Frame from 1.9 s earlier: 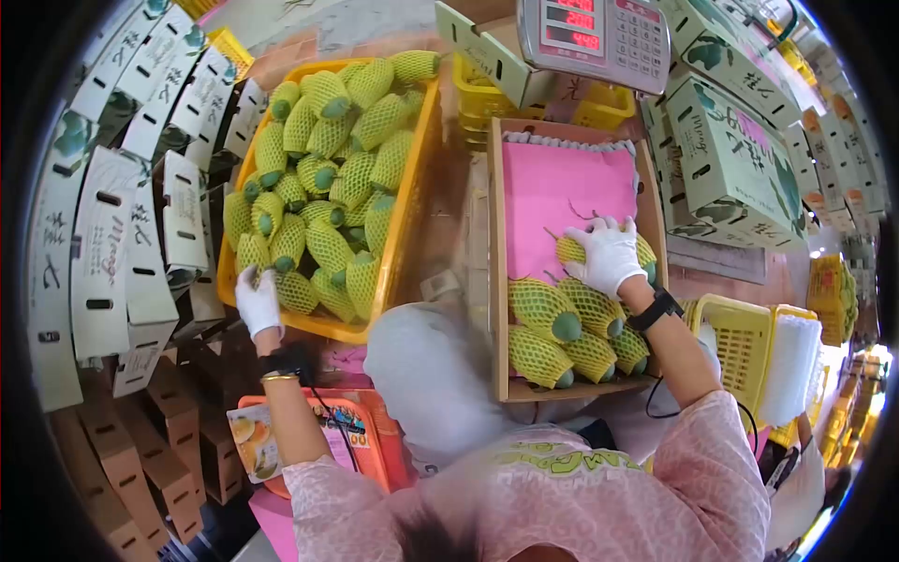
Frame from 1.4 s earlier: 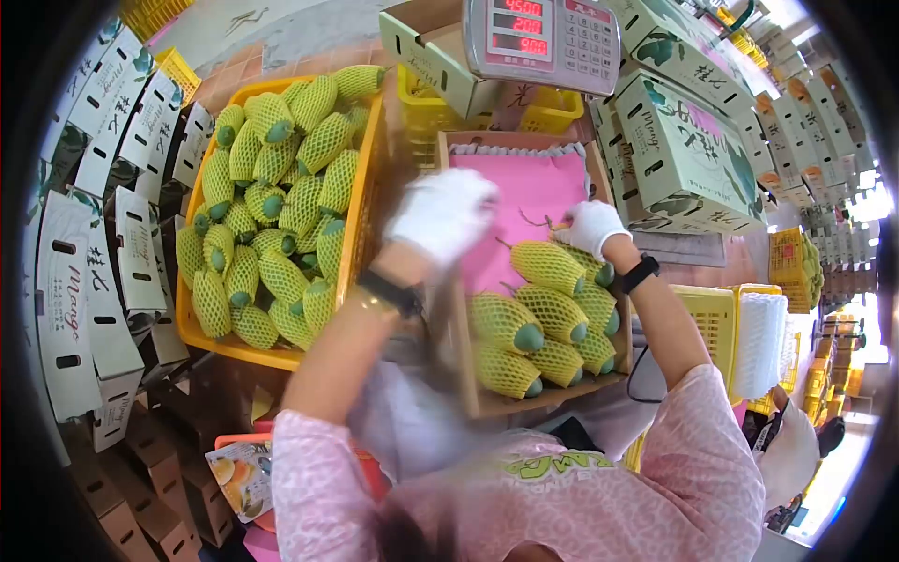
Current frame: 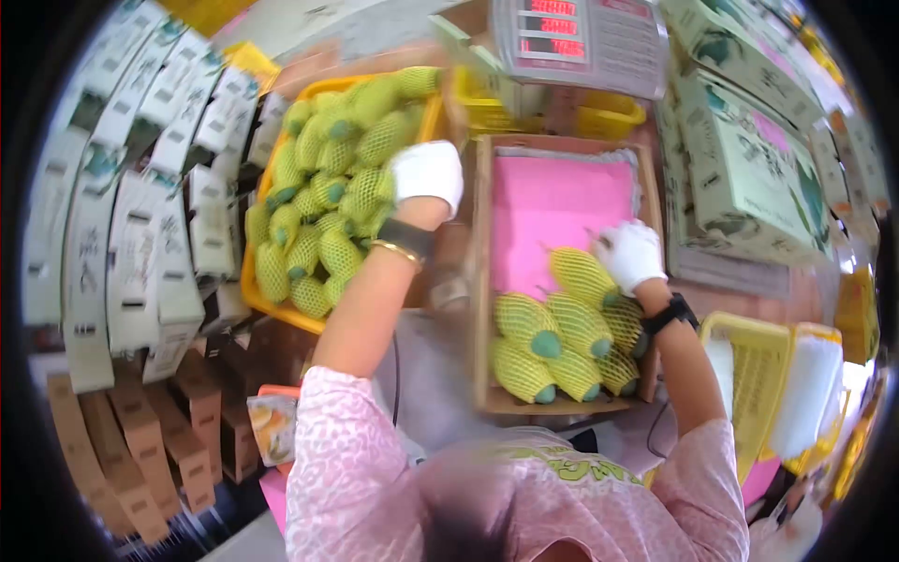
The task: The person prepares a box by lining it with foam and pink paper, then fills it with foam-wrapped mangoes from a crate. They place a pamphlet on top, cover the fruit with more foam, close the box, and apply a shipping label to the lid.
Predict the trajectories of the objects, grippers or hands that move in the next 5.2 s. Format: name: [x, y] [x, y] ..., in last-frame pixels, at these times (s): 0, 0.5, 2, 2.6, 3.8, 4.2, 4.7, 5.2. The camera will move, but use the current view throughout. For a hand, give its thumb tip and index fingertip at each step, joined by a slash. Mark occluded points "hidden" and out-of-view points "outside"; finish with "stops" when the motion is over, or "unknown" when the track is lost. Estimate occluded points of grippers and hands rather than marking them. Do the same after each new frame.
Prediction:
mango in yellow foam net: hidden [282, 255] [580, 289] [523, 284] hidden hidden [533, 278] [533, 278]
mango in yellow foam net: hidden hidden hidden hidden [296, 270] [498, 263] [614, 212] [622, 221]
mango in yellow foam net: hidden hidden hidden hidden hidden hidden [280, 222] [233, 244]
left hand: [460, 169]/[454, 172] [289, 258]/[256, 251] [392, 203]/[349, 200] [502, 267]/[511, 256] [294, 277]/[277, 257] [368, 229]/[358, 201] [287, 231]/[258, 219] [224, 266]/[215, 259]
right hand: [599, 240]/[609, 245] [615, 238]/[616, 223] [604, 322]/[558, 305] [520, 343]/[524, 261] [486, 280]/[477, 214] [519, 286]/[486, 234] [604, 230]/[607, 197] [670, 199]/[676, 183]

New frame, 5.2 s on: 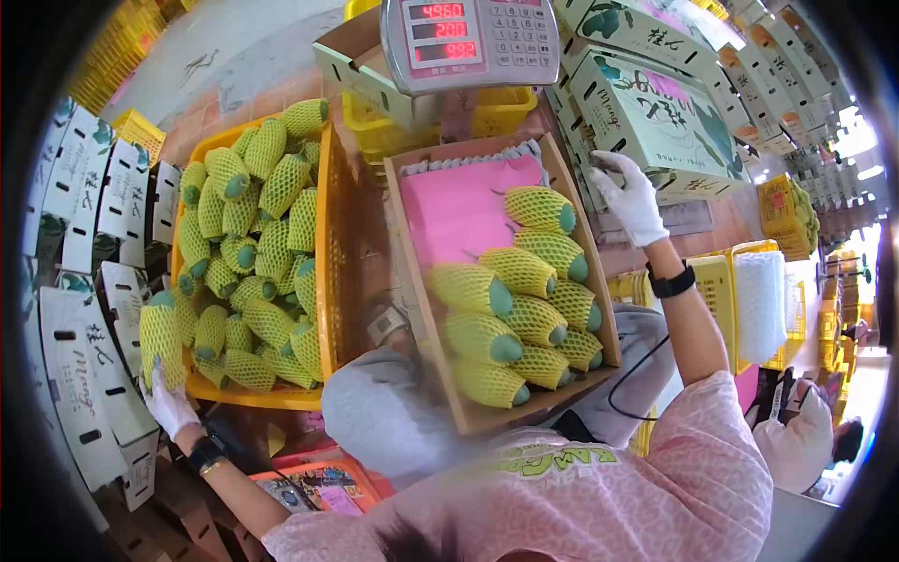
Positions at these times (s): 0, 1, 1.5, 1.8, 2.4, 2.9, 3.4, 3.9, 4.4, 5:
mango in yellow foam net: [162, 339] [489, 411] [507, 213] [503, 225] stops
mango in yellow foam net: hidden hidden hidden [257, 334] [236, 330] [395, 389] [455, 225] [460, 246] stops
left hand: [160, 366]/[149, 360] [463, 395]/[448, 363] [418, 306]/[406, 278] [258, 341]/[242, 336] [232, 315]/[220, 312] [374, 389]/[356, 331] [242, 360]/[233, 351] [222, 344]/[191, 338] [202, 360]/[202, 364] [157, 345]/[158, 340]
right hand: [589, 177]/[591, 159] [502, 439]/[497, 346] [510, 243]/[501, 196] [497, 248]/[488, 218] [436, 288]/[416, 222] [421, 444]/[405, 354] [459, 245]/[445, 197] [473, 261]/[448, 219] [471, 263]/[448, 216] [363, 350]/[316, 263]

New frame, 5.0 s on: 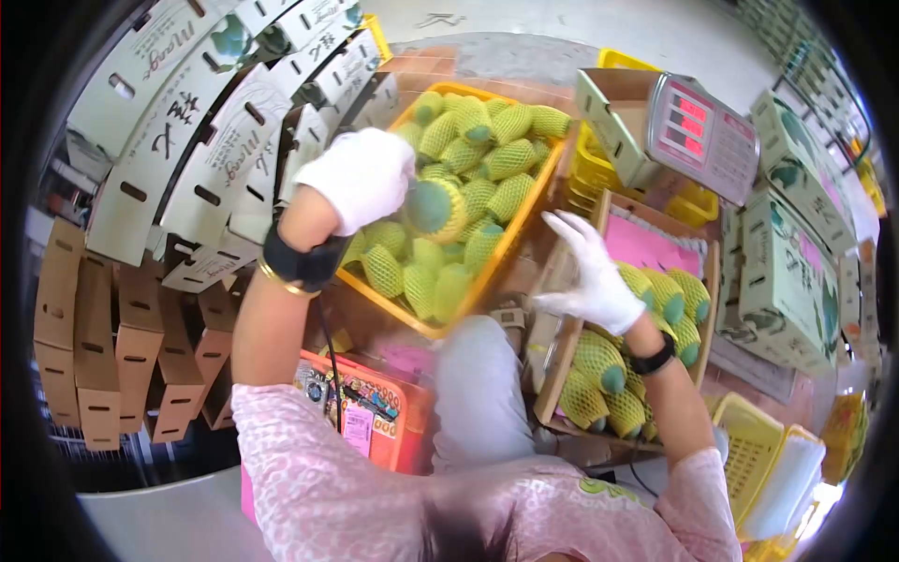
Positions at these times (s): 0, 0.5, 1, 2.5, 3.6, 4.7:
mango in yellow foam net: [435, 208] [622, 302] [632, 325] [698, 245] [680, 257] [693, 261]
left hand: [399, 176]/[397, 174] [638, 301]/[621, 230] [628, 292]/[609, 243] [696, 309]/[688, 272] [541, 221]/[528, 191] [529, 270]/[524, 226]
right hand: [545, 298]/[559, 218] [620, 335]/[605, 293] [641, 338]/[629, 318] [701, 271]/[694, 231] [684, 259]/[695, 234] [524, 335]/[558, 257]

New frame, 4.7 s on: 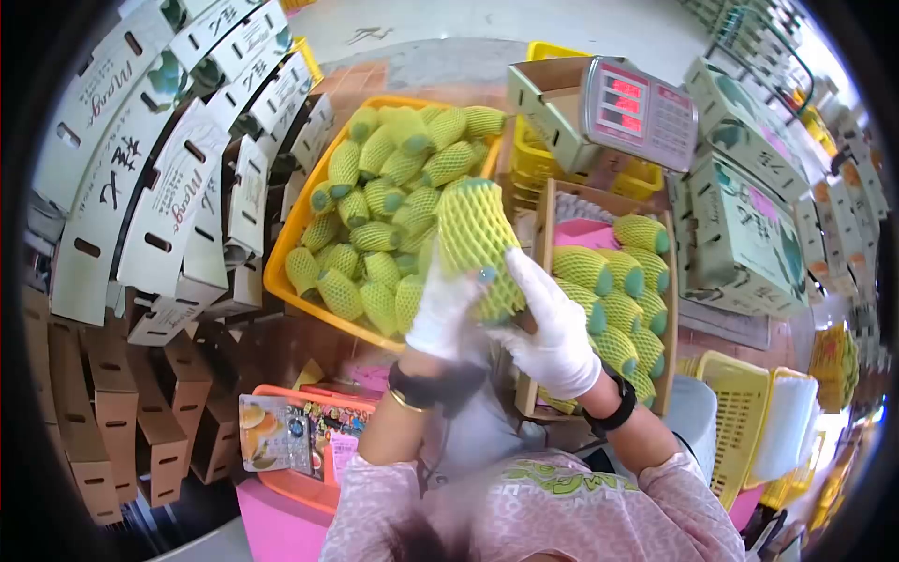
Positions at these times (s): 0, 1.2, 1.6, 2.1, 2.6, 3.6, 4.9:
mango in yellow foam net: [478, 246] [640, 227] [605, 229] [612, 234] stops
mango in yellow foam net: [302, 270] [302, 270] [302, 270] [301, 262] [339, 233] [622, 425] [575, 229]
left hand: [485, 269]/[473, 226] [580, 227]/[573, 226] [591, 235]/[582, 229] [312, 256]/[294, 266] [352, 240]/[322, 214] [623, 386]/[620, 376] [530, 278]/[513, 246]
right hand: [491, 333]/[511, 250] [650, 251]/[641, 213] [597, 246]/[599, 211] [677, 235]/[686, 199] [611, 312]/[616, 253] [597, 463]/[657, 400] [676, 257]/[680, 233]

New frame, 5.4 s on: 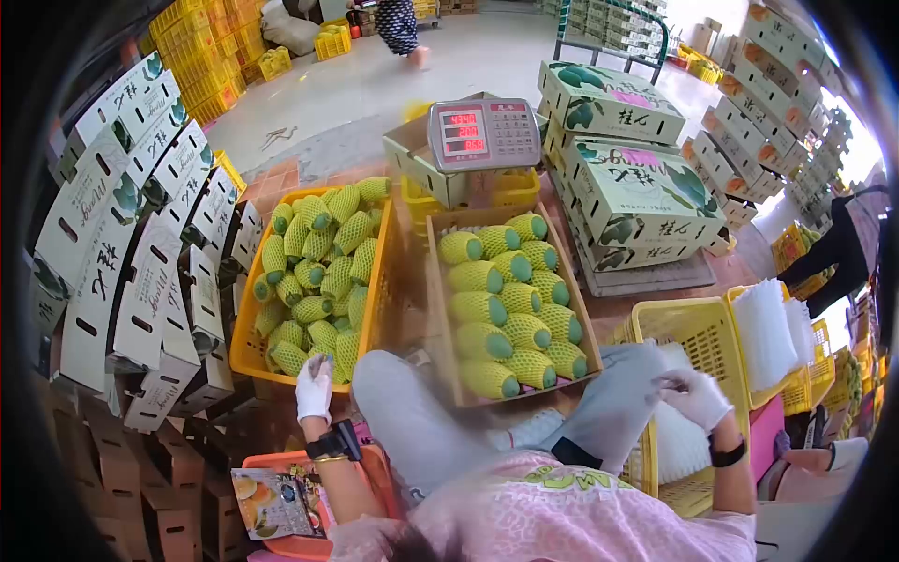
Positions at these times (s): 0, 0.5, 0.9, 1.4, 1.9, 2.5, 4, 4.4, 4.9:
mango in yellow foam net: hidden hidden hidden [324, 362] [326, 353] [512, 303] stops
left hand: [329, 361]/[322, 355] [353, 372]/[346, 364] [358, 369]/[349, 359] [293, 378]/[287, 376] [361, 342]/[349, 326] [498, 293]/[476, 275] [356, 365]/[354, 359] [357, 361]/[359, 357] [364, 358]/[363, 347]
right hand: [663, 394]/[664, 380] [641, 377]/[640, 374] [635, 370]/[633, 366] [637, 352]/[632, 349] [615, 340]/[613, 337] [604, 350]/[600, 342] [645, 340]/[649, 337] stops

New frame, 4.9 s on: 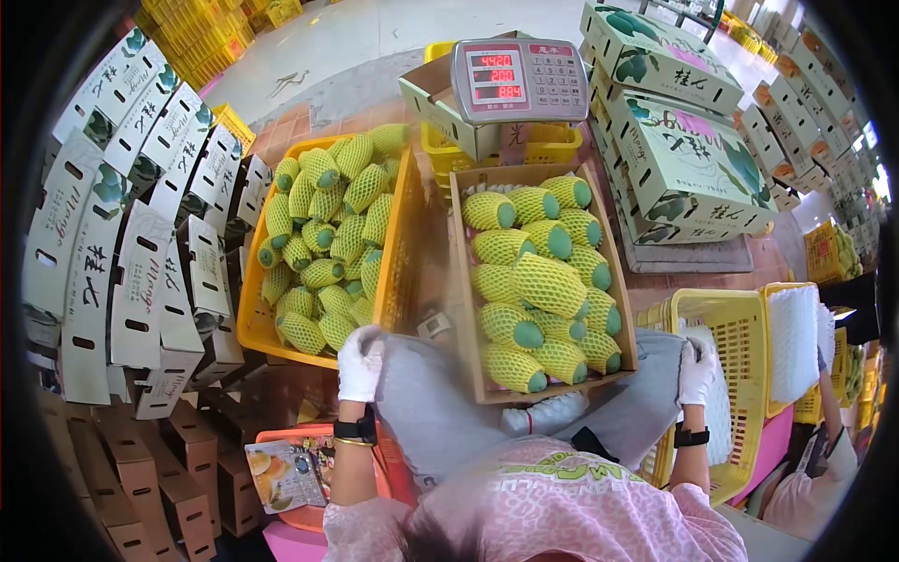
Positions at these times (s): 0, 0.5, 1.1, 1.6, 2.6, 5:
mango in yellow foam net: [302, 333] [302, 333] [302, 333] [302, 333] [288, 313] hidden
left hand: [377, 342]/[375, 328] [379, 342]/[375, 328] [389, 337]/[382, 324] [396, 363]/[381, 346] [304, 318]/[259, 303] unknown

